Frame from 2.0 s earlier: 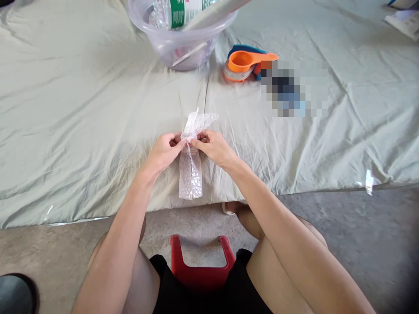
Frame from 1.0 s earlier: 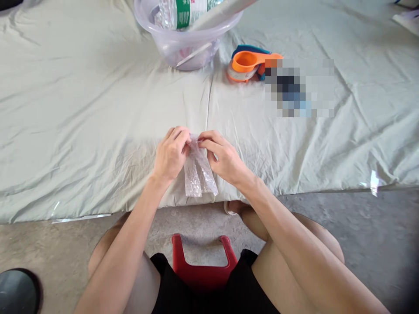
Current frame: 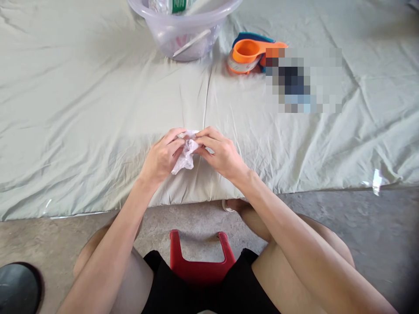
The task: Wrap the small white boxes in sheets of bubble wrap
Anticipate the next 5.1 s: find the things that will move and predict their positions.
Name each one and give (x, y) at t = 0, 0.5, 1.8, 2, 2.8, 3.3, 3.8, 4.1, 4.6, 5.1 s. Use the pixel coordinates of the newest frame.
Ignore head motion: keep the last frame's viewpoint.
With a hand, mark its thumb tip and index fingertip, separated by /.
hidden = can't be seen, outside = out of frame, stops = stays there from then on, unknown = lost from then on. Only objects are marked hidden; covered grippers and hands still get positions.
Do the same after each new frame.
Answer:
sheet of bubble wrap: (187, 153) (197, 135) (192, 135) (195, 139) (193, 146) (195, 145) stops
left hand: (182, 145)/(186, 148) (183, 140)/(185, 144) (187, 140)/(194, 132) (187, 141)/(195, 127) (183, 133)/(184, 125) (187, 149)/(195, 133) (201, 149)/(196, 133) stops
right hand: (192, 145)/(190, 149) (192, 142)/(201, 138) (195, 147)/(185, 137) (194, 148)/(186, 138) (195, 151)/(180, 130) (195, 151)/(185, 131) (248, 130)/(234, 122) (263, 196)/(266, 179) (274, 201)/(267, 195) (280, 173)/(279, 173)

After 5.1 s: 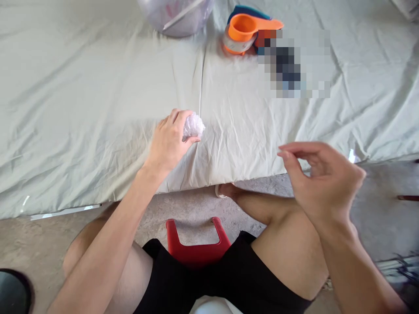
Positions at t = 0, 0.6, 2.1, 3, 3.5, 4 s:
left hand: (196, 137)/(193, 117) (191, 129)/(185, 105) (191, 126)/(190, 118) (193, 124)/(191, 118) (192, 124)/(184, 111) (184, 113)/(183, 95)
right hand: (280, 152)/(280, 151) (187, 105)/(183, 110) (194, 116)/(186, 120) (200, 135)/(180, 121) (199, 136)/(182, 117) (207, 111)/(191, 97)

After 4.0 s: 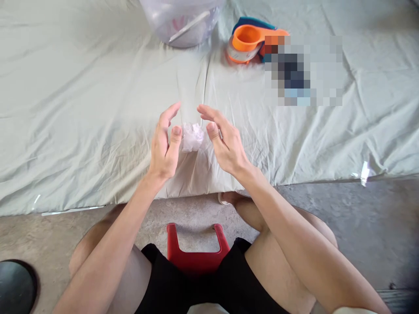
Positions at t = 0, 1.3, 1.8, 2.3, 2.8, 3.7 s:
sheet of bubble wrap: (192, 137) (196, 121) (198, 121) (200, 123) (195, 125) (200, 123)
left hand: (181, 123)/(183, 105) (187, 155)/(186, 155) (191, 146)/(194, 145) (183, 133)/(174, 139) (188, 141)/(173, 124) (183, 135)/(180, 141)
right hand: (205, 122)/(191, 106) (205, 161)/(203, 160) (200, 150)/(202, 155) (207, 135)/(207, 144) (212, 129)/(211, 134) (235, 111)/(227, 126)

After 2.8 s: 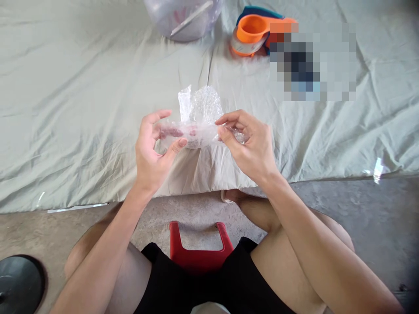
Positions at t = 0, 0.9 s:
left hand: (191, 136)/(175, 119) (186, 131)/(182, 138)
right hand: (216, 124)/(215, 130) (241, 103)/(231, 121)

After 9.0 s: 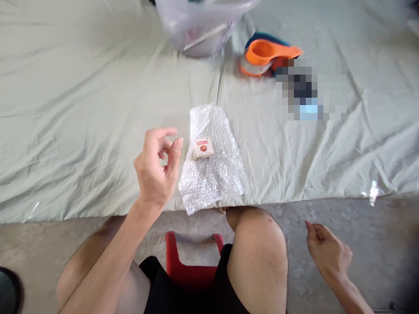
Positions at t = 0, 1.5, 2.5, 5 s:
orange and blue tape dispenser: (267, 56) (230, 131) hidden (154, 153)
left hand: (179, 137)/(178, 138) (201, 135)/(195, 102) unknown
right hand: (305, 215)/(297, 229) (204, 146)/(225, 119) (227, 174)/(217, 152) (195, 170)/(202, 175)

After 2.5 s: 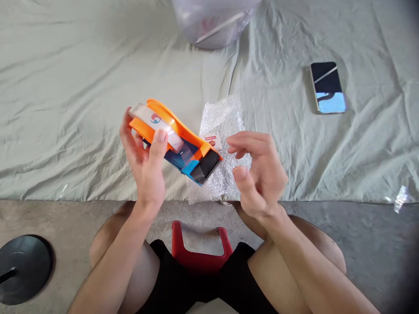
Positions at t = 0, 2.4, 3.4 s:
right hand: (231, 168)/(223, 148) (202, 164)/(208, 169) (204, 159)/(209, 166)

